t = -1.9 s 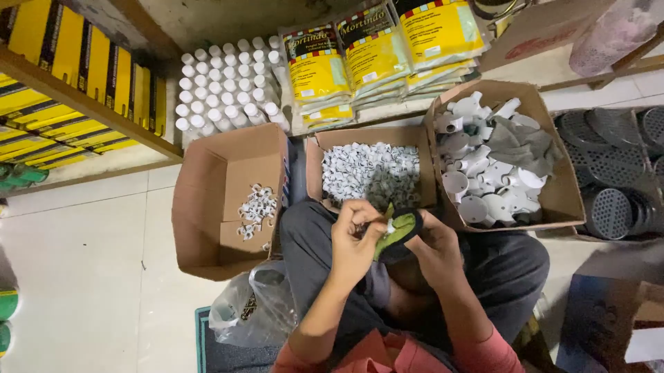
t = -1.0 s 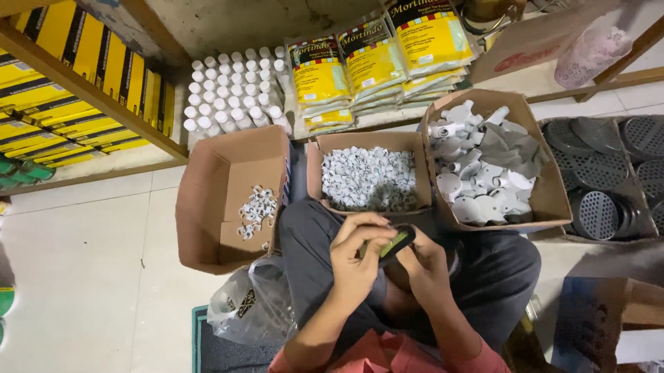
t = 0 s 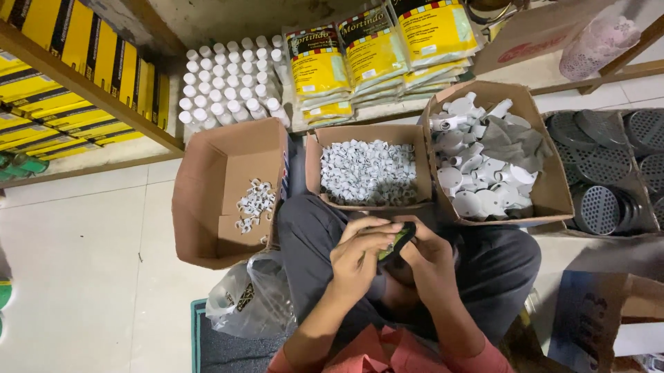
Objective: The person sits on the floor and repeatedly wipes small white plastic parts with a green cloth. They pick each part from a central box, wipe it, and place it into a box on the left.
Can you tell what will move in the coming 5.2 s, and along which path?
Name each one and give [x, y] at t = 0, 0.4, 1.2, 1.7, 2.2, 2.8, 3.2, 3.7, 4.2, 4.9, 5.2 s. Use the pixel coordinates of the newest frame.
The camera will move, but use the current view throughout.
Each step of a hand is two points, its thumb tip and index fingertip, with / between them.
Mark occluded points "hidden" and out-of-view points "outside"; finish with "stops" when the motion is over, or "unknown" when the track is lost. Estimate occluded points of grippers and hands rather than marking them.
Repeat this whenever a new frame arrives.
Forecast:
green and black cloth: [398, 240] [395, 246] [394, 246] [329, 223] [300, 230] [391, 236] [425, 232] [422, 210] [391, 223] [388, 238] [391, 245]
small white plastic clip: [391, 231] [393, 238] [387, 244] [310, 217] [256, 211] hidden hidden hidden hidden hidden hidden
small white plastic clip: hidden hidden hidden hidden hidden hidden hidden [369, 152] [385, 194] [384, 229] [389, 235]
left hand: [386, 237]/[395, 236] [378, 233]/[387, 244] [379, 241]/[382, 241] [306, 222]/[311, 229] [250, 226]/[251, 216] [336, 205]/[335, 198] [363, 182]/[363, 181] [369, 160]/[368, 159] [381, 200]/[390, 195] [373, 217]/[384, 215] [383, 232]/[389, 230]
right hand: [395, 238]/[389, 230] [396, 242]/[386, 239] [392, 237]/[389, 251] [331, 222]/[323, 229] [302, 222]/[310, 218] [407, 212]/[387, 213] [446, 210]/[434, 211] [430, 198]/[413, 195] [399, 208]/[393, 207] [392, 224]/[373, 231] [386, 238]/[384, 238]

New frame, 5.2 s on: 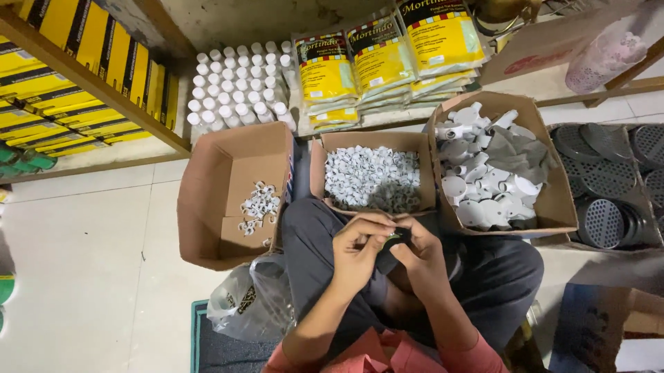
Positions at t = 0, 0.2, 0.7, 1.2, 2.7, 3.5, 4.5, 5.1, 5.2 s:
green and black cloth: [393, 245] [395, 242] [399, 251] [406, 242] [380, 246] [293, 229] [426, 247] [424, 205] [418, 203]
small white plastic clip: [392, 234] [389, 235] [397, 243] [394, 228] [372, 232] [252, 223] hidden hidden hidden
left hand: [386, 232]/[392, 230] [383, 231]/[389, 232] [391, 237]/[395, 243] [400, 240]/[392, 221] [376, 234]/[368, 236] [256, 227]/[253, 225] [370, 192]/[369, 185] [384, 174]/[385, 173] [388, 175]/[389, 171]
right hand: [388, 238]/[387, 238] [401, 235]/[390, 241] [405, 233]/[393, 238] [410, 229]/[401, 235] [387, 231]/[375, 236] [290, 223]/[294, 222] [447, 266]/[444, 240] [431, 194]/[422, 197] [426, 194]/[417, 194]

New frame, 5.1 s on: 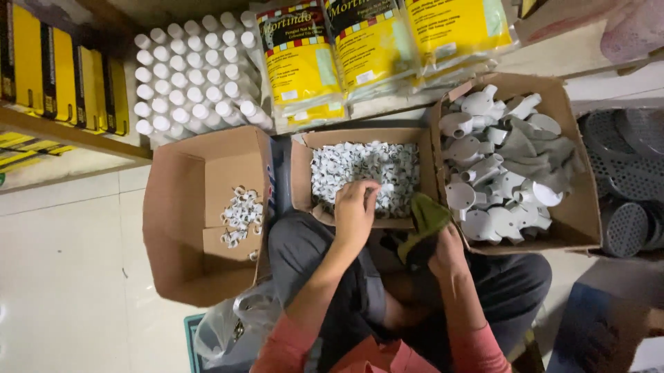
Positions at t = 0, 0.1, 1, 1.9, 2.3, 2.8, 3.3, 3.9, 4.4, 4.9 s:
green and black cloth: [423, 226] [417, 228] [390, 319] [398, 313] [395, 344] [396, 317] [370, 309] [279, 254] [320, 249] [415, 264]
small white plastic clip: [385, 188] [388, 201] [387, 324] [387, 309] [390, 334] [396, 358] [363, 327] [241, 255] hidden hidden
left hand: [376, 190]/[377, 189] [380, 206]/[382, 203] [378, 315]/[384, 317] [380, 319]/[382, 312] [368, 323]/[386, 335] [384, 349]/[387, 354] [343, 319]/[363, 335] [240, 264]/[243, 255] [265, 258]/[268, 247] [356, 206]/[356, 204]
right hand: [432, 213]/[422, 215] [426, 219]/[416, 215] [384, 307]/[378, 297] [411, 307]/[403, 311] [402, 343]/[395, 316] [412, 309]/[408, 333] [377, 289]/[364, 304] [279, 245]/[276, 243] [330, 236]/[318, 231] [460, 243]/[454, 247]

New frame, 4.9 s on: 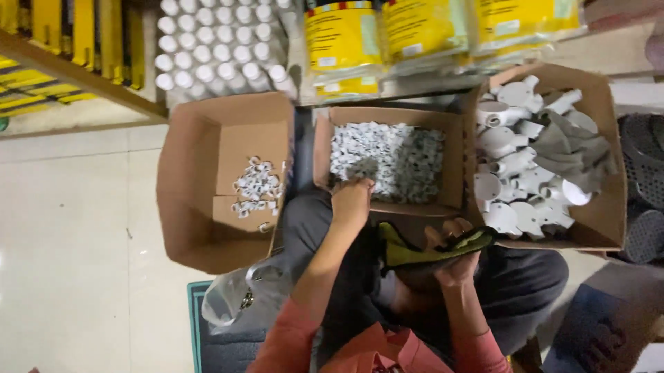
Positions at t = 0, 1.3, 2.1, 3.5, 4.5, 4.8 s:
green and black cloth: [431, 250] [422, 259] [444, 287] [435, 315] [315, 258] [313, 257]
small white plastic clip: hidden [425, 305] [433, 302] [437, 342] [279, 235] [240, 224]
left hand: [373, 187]/[372, 185] [424, 290]/[435, 291] [435, 319]/[417, 299] [432, 345]/[432, 339] [279, 243]/[279, 241] [243, 238]/[239, 227]
right hand: [480, 232]/[472, 236] [429, 266]/[427, 256] [446, 294]/[452, 290] [444, 302]/[449, 301] [311, 245]/[303, 247] [319, 263]/[313, 237]

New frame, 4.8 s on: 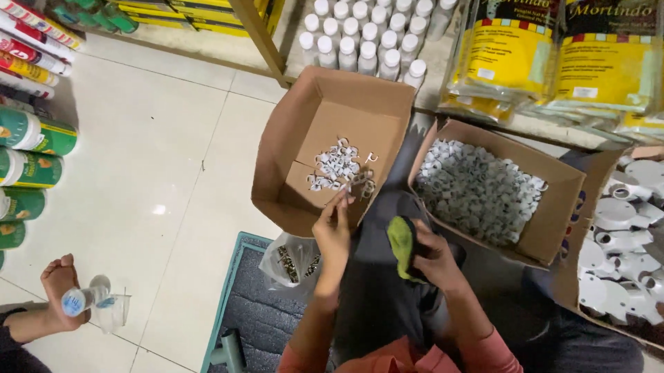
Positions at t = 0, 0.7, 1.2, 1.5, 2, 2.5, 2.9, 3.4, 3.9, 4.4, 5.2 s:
green and black cloth: [404, 247] [529, 299] [546, 286] [545, 284] [515, 319] [542, 353] [526, 340] [527, 324] [535, 326] [524, 293] [395, 220]
small white plastic clip: hidden hidden hidden [544, 267] [535, 323] [563, 353] [545, 330] [559, 360] [569, 365] [528, 318] hidden
left hand: [344, 203]/[345, 191] [469, 200]/[469, 196] [490, 211]/[486, 207] [547, 266]/[538, 268] [540, 301]/[530, 305] [561, 353]/[562, 345] [536, 333]/[535, 331] [553, 344]/[549, 357] [557, 336]/[558, 359] [516, 302]/[516, 322] [353, 206]/[332, 190]
right hand: [405, 256]/[413, 228] [517, 278]/[523, 258] [555, 272]/[547, 260] [548, 286]/[543, 259] [516, 312]/[514, 308] [542, 337]/[536, 336] [551, 349]/[549, 349] [531, 326]/[535, 324] [553, 325]/[530, 309] [527, 291]/[512, 292] [393, 210]/[386, 204]

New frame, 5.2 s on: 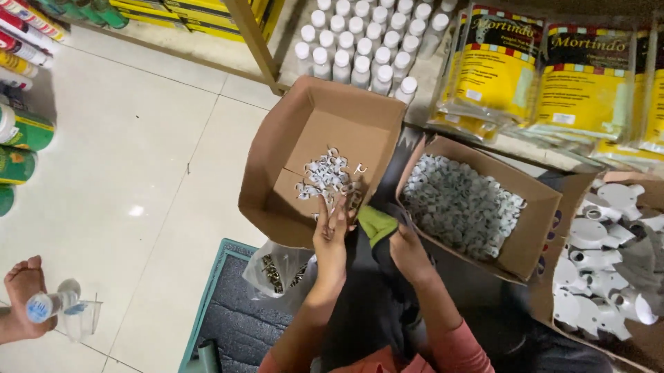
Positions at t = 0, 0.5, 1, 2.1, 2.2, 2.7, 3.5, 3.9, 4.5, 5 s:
green and black cloth: [380, 227] [448, 274] [496, 282] [514, 327] [527, 338] [543, 354] [546, 355] [539, 358] [525, 352] [499, 334]
small white plastic clip: hidden hidden hidden [550, 329] [552, 339] [566, 372] [541, 325] [552, 347] outside [526, 360]
left hand: [340, 213]/[319, 196] [421, 225]/[420, 212] [443, 214]/[445, 207] [535, 325]/[551, 317] [537, 334]/[548, 327] [556, 369]/[567, 358] [534, 334]/[539, 312] [546, 354]/[542, 351] [545, 355]/outside [509, 339]/[520, 360]
right hand: [378, 218]/[371, 211] [462, 255]/[443, 251] [509, 272]/[493, 269] [532, 317]/[530, 311] [545, 330]/[538, 321] [543, 358]/[544, 342] [551, 349]/[550, 361] [541, 352]/[553, 347] [557, 348]/outside [526, 326]/[520, 349]

